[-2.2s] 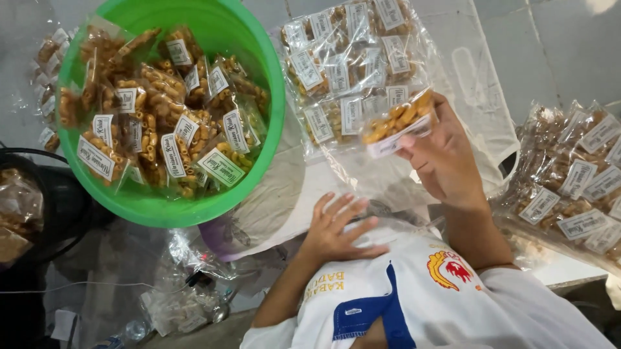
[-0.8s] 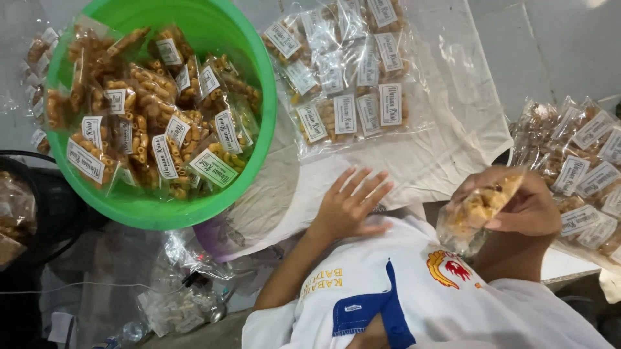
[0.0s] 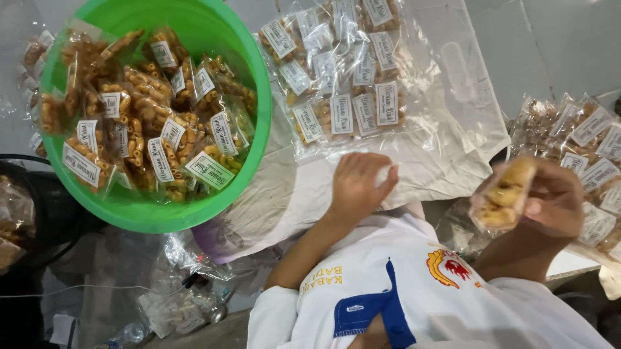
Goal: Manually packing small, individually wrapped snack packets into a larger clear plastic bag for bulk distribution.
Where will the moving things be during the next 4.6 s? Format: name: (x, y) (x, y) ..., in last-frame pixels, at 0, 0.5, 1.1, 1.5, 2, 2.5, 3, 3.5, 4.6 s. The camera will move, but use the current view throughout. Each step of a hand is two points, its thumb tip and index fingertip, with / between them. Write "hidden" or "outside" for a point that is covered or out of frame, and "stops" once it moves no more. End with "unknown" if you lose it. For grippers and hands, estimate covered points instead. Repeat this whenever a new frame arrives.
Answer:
small labeled snack packet: (505, 194) (431, 203) (408, 168) (383, 144) (356, 123) (347, 104) (330, 90) (337, 79) (346, 54)
large clear plastic bag: (344, 87) (345, 87) (346, 90) (350, 96) (349, 100) (348, 100) (349, 101) (349, 101) (354, 104)
left hand: (390, 166)/(387, 164) (365, 164)/(363, 160) (377, 175)/(370, 171) (391, 202)/(388, 204) (379, 215)/(378, 217) (374, 230)/(377, 223) (376, 226)/(381, 223) (371, 169)/(367, 123) (427, 173)/(429, 165)
right hand: (520, 209)/(500, 172) (475, 211)/(456, 185) (434, 188)/(422, 152) (400, 170)/(413, 144) (370, 146)/(380, 133) (363, 137)/(365, 118) (345, 139)/(339, 105) (341, 143)/(344, 111) (345, 115)/(342, 81)

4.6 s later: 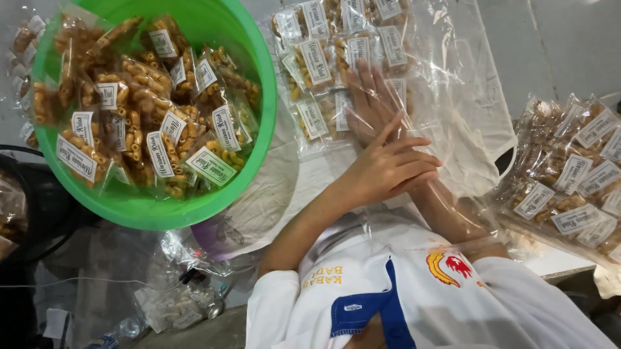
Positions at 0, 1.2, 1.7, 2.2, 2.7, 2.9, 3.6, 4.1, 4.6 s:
small labeled snack packet: (107, 95) (107, 95) (107, 95) (101, 94) (97, 93) (95, 93) (54, 150) (335, 171) (489, 105)
left hand: (434, 175)/(436, 167) (332, 78)/(342, 46) (264, 155)/(247, 114) (141, 91)/(102, 55) (142, 89)/(116, 65) (129, 84)/(106, 61) (23, 176)/outside (295, 183)/(300, 136) (396, 230)/(405, 189)
right hand: (349, 115)/(347, 79) (451, 257)/(422, 236) outside/(615, 307) (608, 258)/(568, 240) (605, 279)/(582, 275) (589, 270)/(571, 267) (572, 275)/(557, 244) (398, 206)/(377, 123) (502, 122)/(505, 106)

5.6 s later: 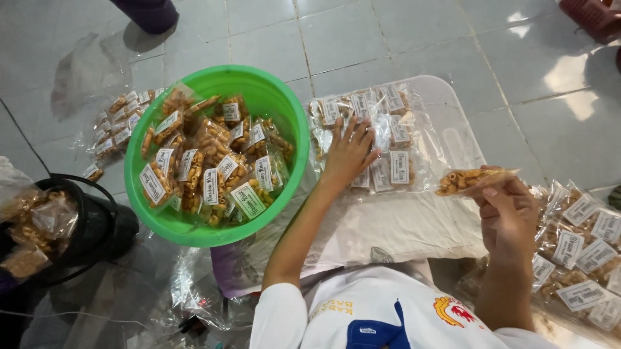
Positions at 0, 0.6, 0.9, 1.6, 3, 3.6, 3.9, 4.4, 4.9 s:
small labeled snack packet: (475, 180) (482, 177) (475, 243) (438, 228) (393, 161) (392, 161) (390, 164) (364, 190) (363, 186)
left hand: (381, 155)/(374, 134) (379, 253)/(383, 243) (383, 232)/(386, 225) (389, 207)/(393, 196) (398, 256)/(405, 244) stops
right hand: (491, 192)/(489, 183) (496, 191)/(493, 171) (494, 245)/(486, 228) (445, 240)/(452, 230) (372, 205)/(382, 172) (384, 185)/(390, 179) (384, 190)/(387, 163) (374, 211)/(379, 185) (360, 202)/(364, 174)

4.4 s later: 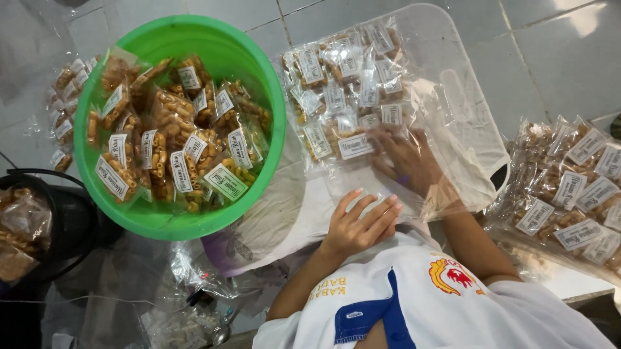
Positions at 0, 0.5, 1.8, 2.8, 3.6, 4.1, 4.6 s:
small labeled snack packet: (355, 146) (355, 140) (375, 50) (366, 47) (359, 47) (355, 42) (356, 49)
left hand: (393, 216)/(402, 203) (392, 217)/(401, 204) (393, 218)/(402, 207) (381, 215)/(387, 194) (346, 78)/(341, 55) (349, 83)/(356, 56) (348, 79)/(358, 53)
right hand: (369, 165)/(373, 137) (354, 156)/(356, 123) (367, 79)/(371, 72) (368, 92)/(372, 69) (365, 93)/(376, 53) (363, 89)/(370, 54) (379, 151)/(387, 115)

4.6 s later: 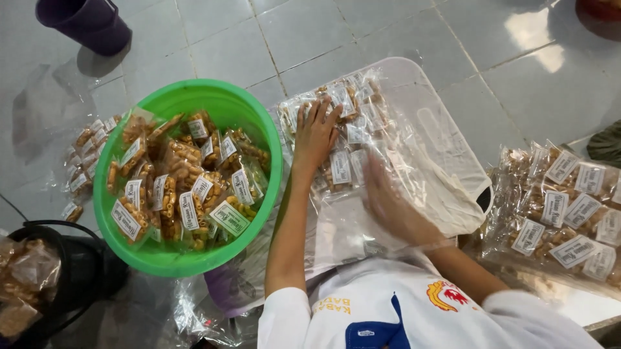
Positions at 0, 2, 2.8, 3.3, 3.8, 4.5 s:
small labeled snack packet: (229, 149) (223, 157) (374, 161) (441, 180) (421, 173) (476, 294)
large clear plastic bag: (357, 165) (341, 154) (341, 154) (341, 154) (348, 158) (352, 159)
right hand: (364, 188)/(369, 156) (228, 149)/(220, 136) (386, 147)/(374, 136) (449, 181)/(436, 172) (428, 181)/(422, 158) (478, 272)/(453, 261)

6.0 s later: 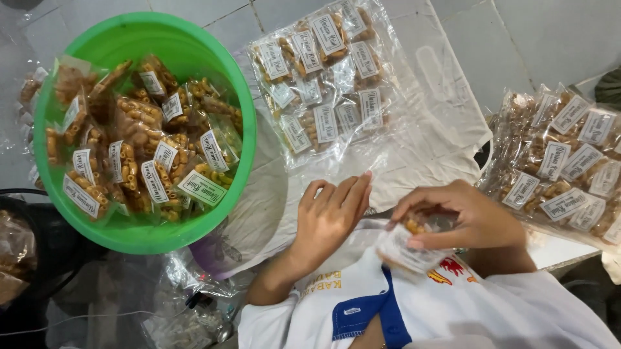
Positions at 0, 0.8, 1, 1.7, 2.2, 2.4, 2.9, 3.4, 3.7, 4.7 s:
small labeled snack packet: (412, 244) (389, 185) (375, 182) (343, 136) (352, 109) (361, 76) (373, 43) (370, 17) (369, 15) (356, 24)
left hand: (367, 184)/(369, 176) (356, 184)/(361, 169) (361, 190)/(370, 173) (380, 207)/(385, 189) (379, 210)/(384, 191) (380, 213)/(388, 193) (372, 200)/(387, 192) (375, 201)/(392, 193) (380, 201)/(389, 187) (224, 133)/(208, 128)
right hand: (409, 240)/(395, 215) (391, 197)/(383, 160) (384, 201)/(378, 154) (350, 149)/(351, 121) (344, 145)/(345, 115) (340, 118)/(356, 86) (347, 86)/(368, 62) (347, 65)/(366, 33) (347, 68)/(366, 31) (484, 194)/(452, 187)

